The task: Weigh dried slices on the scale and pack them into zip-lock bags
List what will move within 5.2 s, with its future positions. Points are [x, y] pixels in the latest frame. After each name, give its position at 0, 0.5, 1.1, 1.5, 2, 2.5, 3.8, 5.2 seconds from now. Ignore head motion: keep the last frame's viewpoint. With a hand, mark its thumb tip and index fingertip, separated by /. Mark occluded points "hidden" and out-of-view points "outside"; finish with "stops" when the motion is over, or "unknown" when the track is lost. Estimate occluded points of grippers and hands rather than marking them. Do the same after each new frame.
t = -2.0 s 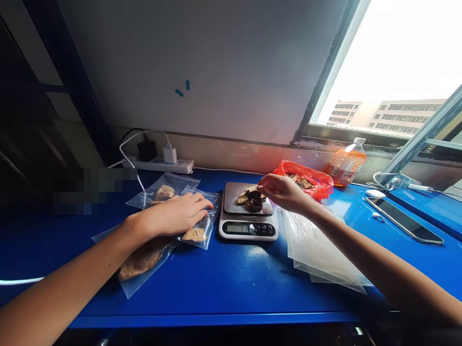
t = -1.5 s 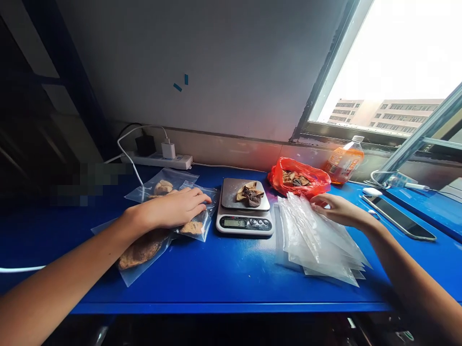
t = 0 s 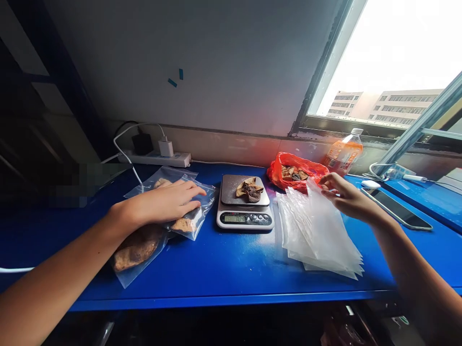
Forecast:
clear zip-lock bag: [328, 223] [214, 242] [192, 263] [194, 261] [197, 247] [193, 200] [177, 208] [223, 224]
bunch of dried slices: [249, 190] [249, 190] [249, 190] [249, 190] [249, 190] [249, 190] [218, 166] [230, 234]
left hand: [201, 201]/[206, 195] [194, 165]/[203, 163] [229, 224]/[224, 232] [223, 218]/[222, 228] [229, 267]/[246, 210] [220, 215]/[213, 154] [225, 198]/[198, 155] [213, 176]/[208, 181]
right hand: [323, 195]/[320, 189] [239, 199]/[248, 183] [229, 232]/[243, 217] [244, 229]/[249, 222] [222, 274]/[222, 208] [255, 192]/[251, 160] [203, 179]/[221, 176] [255, 181]/[262, 169]

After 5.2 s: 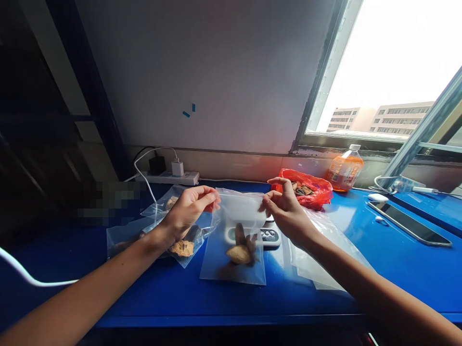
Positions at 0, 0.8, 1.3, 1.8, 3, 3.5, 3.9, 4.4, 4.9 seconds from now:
clear zip-lock bag: [235, 238] [241, 251] [225, 250] [226, 267] [188, 203] [192, 205] stops
bunch of dried slices: [240, 250] [243, 262] [231, 261] [230, 276] [192, 217] [191, 217] hidden hidden hidden
bunch of tan and dark dried slices: hidden hidden hidden hidden hidden [297, 181] [249, 209] [252, 207] [252, 207]
left hand: [223, 194]/[219, 198] [230, 205]/[227, 203] [224, 197]/[221, 200] [219, 208]/[214, 220] [174, 166]/[180, 166] [200, 191]/[195, 171] [210, 206]/[212, 201] [210, 208]/[212, 205] [213, 207]/[215, 205]
right hand: [262, 198]/[268, 186] [236, 207]/[222, 190] [232, 204]/[220, 184] [225, 212]/[216, 188] [308, 185]/[305, 181] [298, 178]/[297, 173] [256, 206]/[250, 205] [314, 174]/[309, 168] [318, 183]/[312, 179]

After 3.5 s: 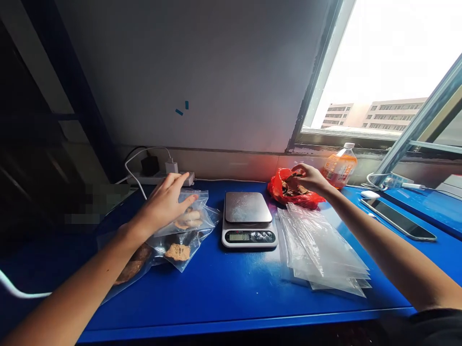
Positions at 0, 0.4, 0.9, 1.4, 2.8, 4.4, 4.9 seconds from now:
bunch of tan and dark dried slices: [294, 180] [246, 210] [251, 207] stops
left hand: [196, 194]/[190, 173] [207, 209]/[208, 203] [207, 210]/[209, 207] [210, 210]/[211, 207] [211, 214]/[212, 207] [199, 213]/[204, 205] [213, 217]/[215, 210]
right hand: [295, 178]/[293, 173] [254, 207]/[247, 206] [311, 174]/[305, 168] [314, 182]/[308, 178] [276, 200]/[269, 194] unknown

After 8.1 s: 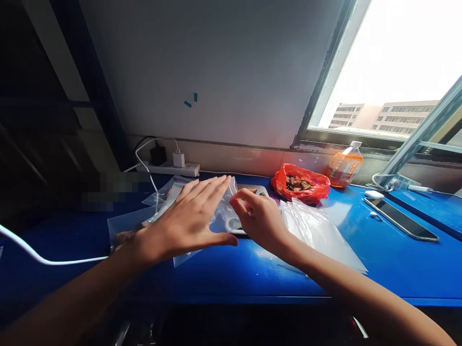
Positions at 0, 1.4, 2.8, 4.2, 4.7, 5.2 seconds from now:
clear zip-lock bag: [206, 226] [205, 202] [223, 221] [223, 252] [205, 257] hidden
bunch of tan and dark dried slices: hidden [230, 163] [231, 244] [236, 270] [219, 279] hidden
left hand: [236, 237]/[234, 182] [240, 217]/[213, 163] [211, 180]/[211, 183] [220, 202]/[213, 216] [213, 197]/[203, 212] unknown
right hand: [233, 204]/[232, 211] [226, 140]/[224, 144] [257, 191]/[254, 181] [229, 209]/[217, 190] [237, 207]/[233, 194] [288, 185]/[290, 182]

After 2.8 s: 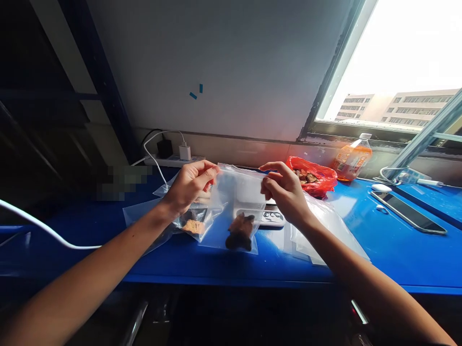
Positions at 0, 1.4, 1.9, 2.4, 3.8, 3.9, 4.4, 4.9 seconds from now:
clear zip-lock bag: [233, 210] [234, 238] [219, 242] hidden [206, 198] stops
bunch of tan and dark dried slices: [240, 232] [247, 255] [233, 262] hidden [210, 212] stops
dark-edged dried slice: hidden hidden hidden hidden [270, 171] [271, 167] [260, 186] [260, 186]
curled brown dried slices: hidden hidden hidden hidden hidden hidden [281, 189] [261, 198]
left hand: [219, 171]/[220, 175] [229, 192]/[222, 205] [223, 187]/[214, 202] unknown
right hand: [265, 182]/[262, 172] [238, 199]/[226, 180] [245, 197]/[241, 184] [295, 177]/[297, 174] [270, 170]/[270, 169] [270, 168]/[271, 167] [279, 188]/[281, 189] [271, 199]/[268, 198]

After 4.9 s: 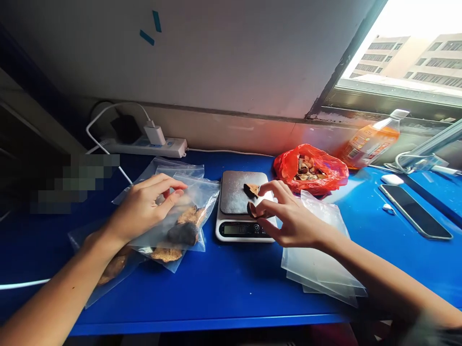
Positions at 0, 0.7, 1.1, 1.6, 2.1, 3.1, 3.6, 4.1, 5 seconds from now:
curled brown dried slices: [253, 209] [260, 201] stops
small dried slice: hidden hidden hidden hidden hidden hidden [324, 169] [304, 173] [268, 179]
left hand: [183, 191]/[188, 192] [181, 199]/[189, 195] [184, 197]/[191, 194] [187, 195]/[193, 191] [208, 210]/[212, 205] [207, 215]/[211, 207] [205, 216]/[211, 210] [209, 218]/[213, 212] [210, 217]/[214, 211]
right hand: [264, 216]/[260, 216] [329, 164]/[327, 164] [315, 176]/[312, 176] [314, 179]/[306, 176] [313, 183]/[307, 185] [311, 176]/[307, 179] [321, 169]/[315, 173] [281, 176]/[275, 178] [277, 180]/[267, 180]

